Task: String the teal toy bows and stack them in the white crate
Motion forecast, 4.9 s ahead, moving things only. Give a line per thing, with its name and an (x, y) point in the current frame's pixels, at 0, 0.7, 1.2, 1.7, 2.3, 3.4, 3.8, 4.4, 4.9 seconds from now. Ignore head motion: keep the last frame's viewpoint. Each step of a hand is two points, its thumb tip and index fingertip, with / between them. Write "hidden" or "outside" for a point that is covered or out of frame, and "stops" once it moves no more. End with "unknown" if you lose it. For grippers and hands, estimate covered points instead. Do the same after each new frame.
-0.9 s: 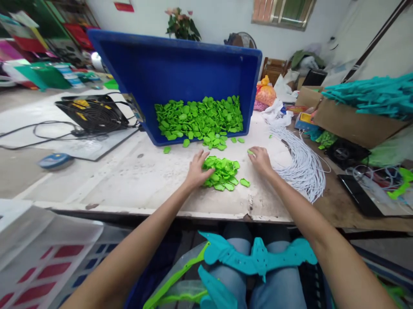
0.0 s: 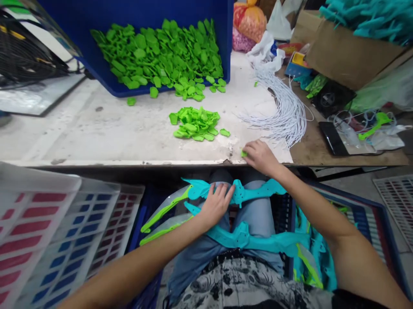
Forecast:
teal and green toy bow: (239, 192) (239, 190) (238, 189) (239, 189) (228, 185) (237, 191) (234, 192) stops
small green plastic cap: (244, 154) (248, 215) (237, 198) (237, 199) hidden hidden hidden hidden hidden
small green plastic cap: hidden hidden hidden hidden hidden (237, 163) (235, 191) stops
left hand: (227, 202)/(234, 187) (234, 199)/(232, 192) (237, 192)/(238, 191) (241, 197)/(233, 192) (229, 194)/(235, 185) (233, 186)/(234, 186) (238, 184)/(235, 186) stops
right hand: (243, 154)/(241, 150) (249, 220)/(245, 215) (239, 204)/(234, 198) (237, 199)/(240, 186) (228, 159)/(225, 154) (236, 169)/(233, 164) (235, 196)/(231, 192) (234, 197)/(234, 180) (229, 159)/(227, 159)

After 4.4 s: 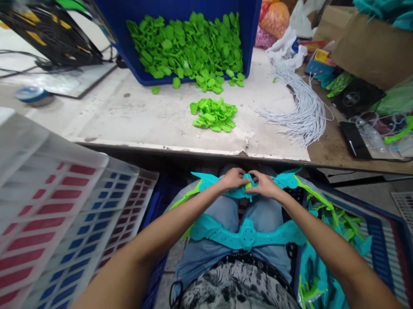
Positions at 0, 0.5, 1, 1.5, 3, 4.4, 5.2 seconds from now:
teal and green toy bow: (247, 235) (247, 235) (247, 234) (248, 213) (250, 215) (243, 229) (244, 229)
small green plastic cap: hidden hidden (246, 128) (258, 139) hidden hidden hidden
small green plastic cap: hidden hidden hidden hidden hidden (248, 139) (244, 230)
left hand: (250, 180)/(247, 178) (248, 178)/(246, 174) (245, 258)/(251, 223) (249, 216)/(241, 211) (255, 223)/(246, 210) (245, 218)/(243, 223) (248, 223)/(243, 223)
right hand: (245, 190)/(246, 173) (244, 151)/(241, 151) (248, 129)/(243, 123) (260, 144)/(258, 142) (248, 223)/(249, 208) (247, 142)/(248, 141) (246, 235)/(241, 231)

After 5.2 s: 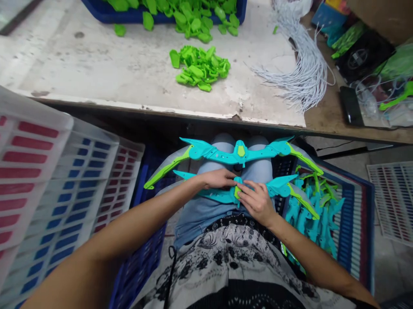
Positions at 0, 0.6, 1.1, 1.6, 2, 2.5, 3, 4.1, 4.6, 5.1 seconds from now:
teal and green toy bow: (237, 191) (236, 188) (232, 195) (232, 195) (232, 195) (232, 195) (224, 192) (230, 194) stops
white bowstring: hidden hidden (300, 104) (311, 120) (315, 129) (313, 157) (299, 159) (289, 170) (245, 213) (240, 215)
white bowstring: hidden hidden hidden (317, 120) (325, 128) (327, 159) (313, 163) (318, 163) (312, 157) (325, 152)
left hand: (241, 186)/(237, 188) (240, 190)/(237, 188) (238, 169)/(235, 161) (235, 160)/(231, 142) (237, 160)/(233, 143) (289, 221)/(288, 220) (298, 219)/(301, 220) (305, 218)/(305, 222) (244, 213)/(235, 217) unknown
right hand: (239, 197)/(235, 194) (231, 197)/(237, 182) (303, 110)/(305, 114) (313, 132)/(316, 134) (320, 152)/(323, 153) (331, 221)/(328, 222) (319, 226)/(313, 225) (317, 222)/(313, 220) (315, 222)/(309, 221) (336, 200)/(334, 198)

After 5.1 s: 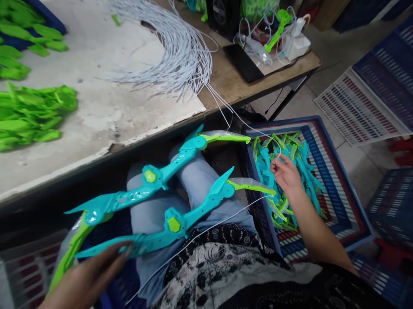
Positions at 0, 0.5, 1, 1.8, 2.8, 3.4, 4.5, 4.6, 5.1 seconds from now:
teal and green toy bow: (152, 179) (152, 179) (150, 177) (151, 177) (172, 169) (157, 173) (145, 183) stops
white bowstring: (242, 121) (244, 116) (243, 118) (246, 143) (137, 227) (64, 233) (44, 252) (42, 253) (53, 252)
right hand: (273, 160)/(274, 158) (249, 138)/(248, 141) (247, 139)/(246, 142) (246, 146)/(249, 136) (142, 198)/(116, 193) (150, 183)/(141, 179) (118, 192)/(103, 184) (55, 208)/(35, 204) outside

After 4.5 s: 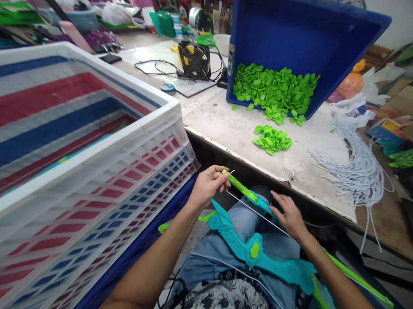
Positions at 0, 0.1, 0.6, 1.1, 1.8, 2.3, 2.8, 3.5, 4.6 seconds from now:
teal and green toy bow: (272, 211) (272, 211) (272, 213) (290, 221) (289, 220) (291, 220) stops
teal and green toy bow: (254, 250) (254, 250) (254, 250) (254, 250) (254, 250) (254, 250) (254, 250) (254, 250) (265, 280)
white bowstring: (239, 270) (239, 270) (239, 270) (239, 270) (239, 270) (239, 270) (239, 270) (239, 270) (224, 288)
white bowstring: (270, 222) (269, 222) (267, 223) (308, 253) (298, 243) (299, 243) (304, 268) (302, 275) (255, 236)
left hand: (232, 173)/(229, 171) (232, 174)/(229, 171) (232, 176)/(228, 174) (238, 164)/(240, 168) (234, 168)/(232, 169) (234, 170)/(235, 170) (232, 178)/(235, 180) (219, 187)/(224, 184) (181, 229)/(180, 234)
right hand: (269, 205)/(266, 192) (262, 192)/(257, 182) (231, 170)/(232, 175) (244, 160)/(242, 162) (233, 166)/(228, 164) (234, 168)/(229, 168) (235, 178)/(230, 179) (235, 180)/(232, 182) (203, 229)/(199, 212)

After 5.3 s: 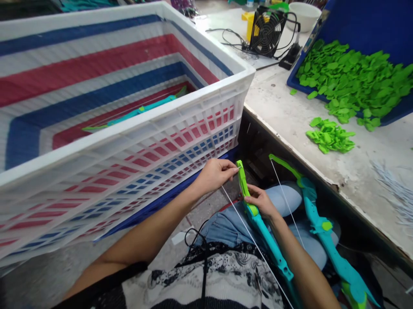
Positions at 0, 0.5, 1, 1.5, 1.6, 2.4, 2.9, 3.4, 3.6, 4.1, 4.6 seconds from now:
teal and green toy bow: (281, 264) (280, 264) (280, 262) (275, 240) (273, 239) (273, 239) (280, 252) (274, 259) (275, 263) (275, 263) (283, 254)
white bowstring: (256, 246) (259, 244) (260, 240) (299, 251) (299, 255) (298, 256) (293, 254) (271, 253) (267, 252) (259, 261) (305, 231)
white bowstring: (294, 221) (294, 221) (294, 221) (294, 221) (294, 221) (294, 221) (294, 221) (294, 221) (294, 221) (303, 242) (319, 234)
left hand: (238, 170)/(238, 175) (244, 170)/(240, 164) (248, 169)/(242, 165) (259, 154)/(259, 160) (258, 151)/(256, 156) (264, 156)/(257, 158) (264, 161)/(261, 161) (256, 169)/(255, 175) (252, 170)/(251, 176) (242, 226)/(249, 226) (274, 241)/(288, 234)
right hand: (244, 199)/(242, 185) (244, 193)/(242, 182) (245, 163)/(244, 168) (265, 154)/(262, 157) (254, 164)/(250, 167) (262, 157)/(257, 147) (264, 159)/(258, 163) (261, 168)/(254, 171) (256, 168)/(251, 172) (312, 223)/(322, 215) (332, 244)/(327, 224)

